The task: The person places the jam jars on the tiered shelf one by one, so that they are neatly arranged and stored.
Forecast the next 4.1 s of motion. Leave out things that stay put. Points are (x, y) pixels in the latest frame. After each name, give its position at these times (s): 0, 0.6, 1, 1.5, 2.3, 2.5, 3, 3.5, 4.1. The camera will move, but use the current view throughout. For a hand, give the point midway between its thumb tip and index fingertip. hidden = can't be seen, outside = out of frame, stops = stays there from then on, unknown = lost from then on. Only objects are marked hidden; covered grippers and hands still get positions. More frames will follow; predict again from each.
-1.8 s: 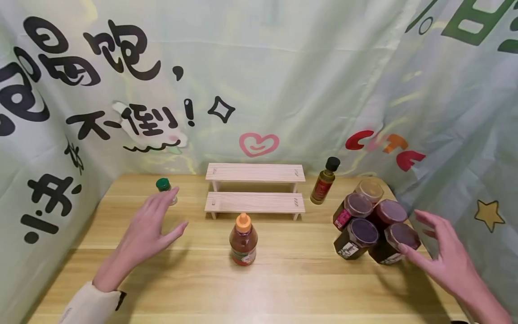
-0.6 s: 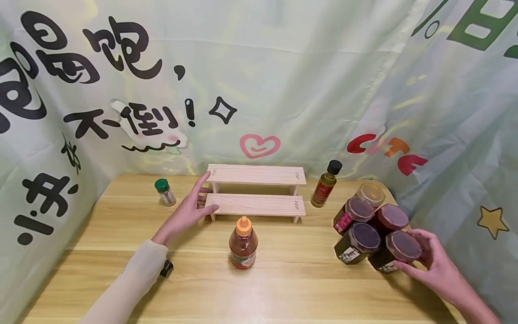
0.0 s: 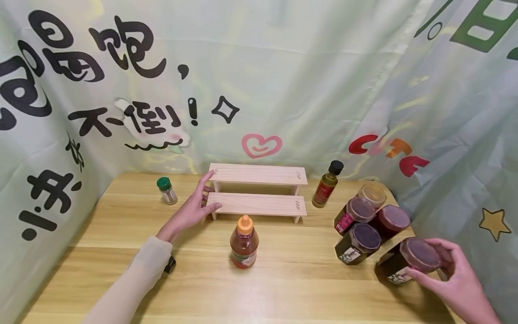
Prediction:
dark jam jar with white and pink label: (407, 262) (430, 243) (405, 215) (357, 187) (284, 162) (272, 162) (248, 159) (242, 159) (242, 159)
right hand: (422, 256) (452, 236) (425, 208) (370, 177) (292, 152) (278, 152) (253, 148) (247, 148) (246, 149)

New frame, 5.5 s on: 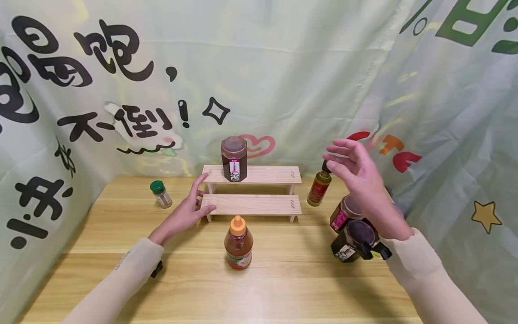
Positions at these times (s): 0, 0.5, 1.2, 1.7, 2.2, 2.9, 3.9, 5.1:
dark purple jam jar with white label: (352, 241) (352, 241) (352, 241) (353, 241) (351, 242) (332, 238) (292, 185) (276, 161)
right hand: (334, 151) (362, 184) (369, 228) (363, 236) (361, 236) (341, 232) (301, 178) (283, 152)

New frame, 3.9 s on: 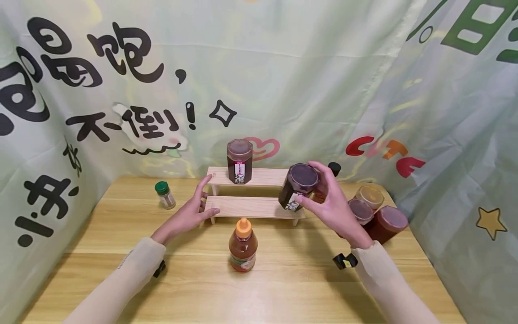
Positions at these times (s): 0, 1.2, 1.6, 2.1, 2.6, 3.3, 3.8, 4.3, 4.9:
dark purple jam jar with white label: (298, 187) (281, 164) stops
right hand: (307, 180) (289, 155) (287, 154) (293, 155) (321, 163) (382, 200) (410, 216) (399, 224) (394, 222)

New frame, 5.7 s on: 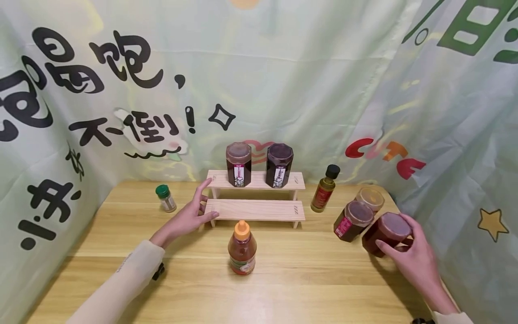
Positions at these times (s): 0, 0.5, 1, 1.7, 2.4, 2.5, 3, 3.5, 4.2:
red jam jar: (386, 235) (394, 235) (376, 228) (326, 214) (281, 204) (276, 203) (252, 203) (239, 201) (232, 200)
right hand: (395, 230) (404, 231) (387, 224) (333, 209) (288, 200) (282, 200) (258, 200) (243, 198) (238, 197)

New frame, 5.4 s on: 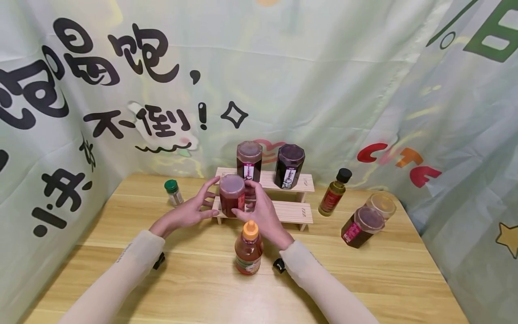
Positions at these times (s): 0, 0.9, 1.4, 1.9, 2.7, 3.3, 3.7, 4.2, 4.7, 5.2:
right hand: (242, 197) (244, 198) (256, 200) (282, 204) (350, 217) (384, 224) (380, 228) (376, 227) (374, 227) (370, 232)

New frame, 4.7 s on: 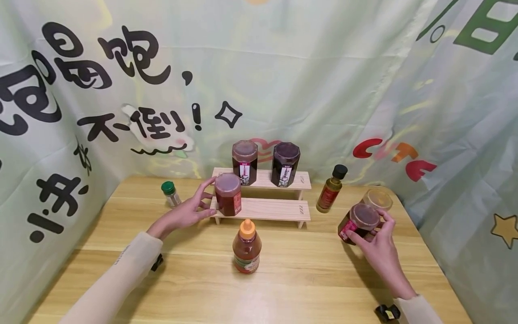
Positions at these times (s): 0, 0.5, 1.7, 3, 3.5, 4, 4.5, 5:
dark jam jar with magenta label: (358, 224) (355, 231) (343, 228) (289, 212) (274, 207) (267, 201) (265, 198) (263, 197)
right hand: (370, 222) (367, 227) (355, 226) (297, 210) (282, 205) (277, 200) (279, 197) (277, 195)

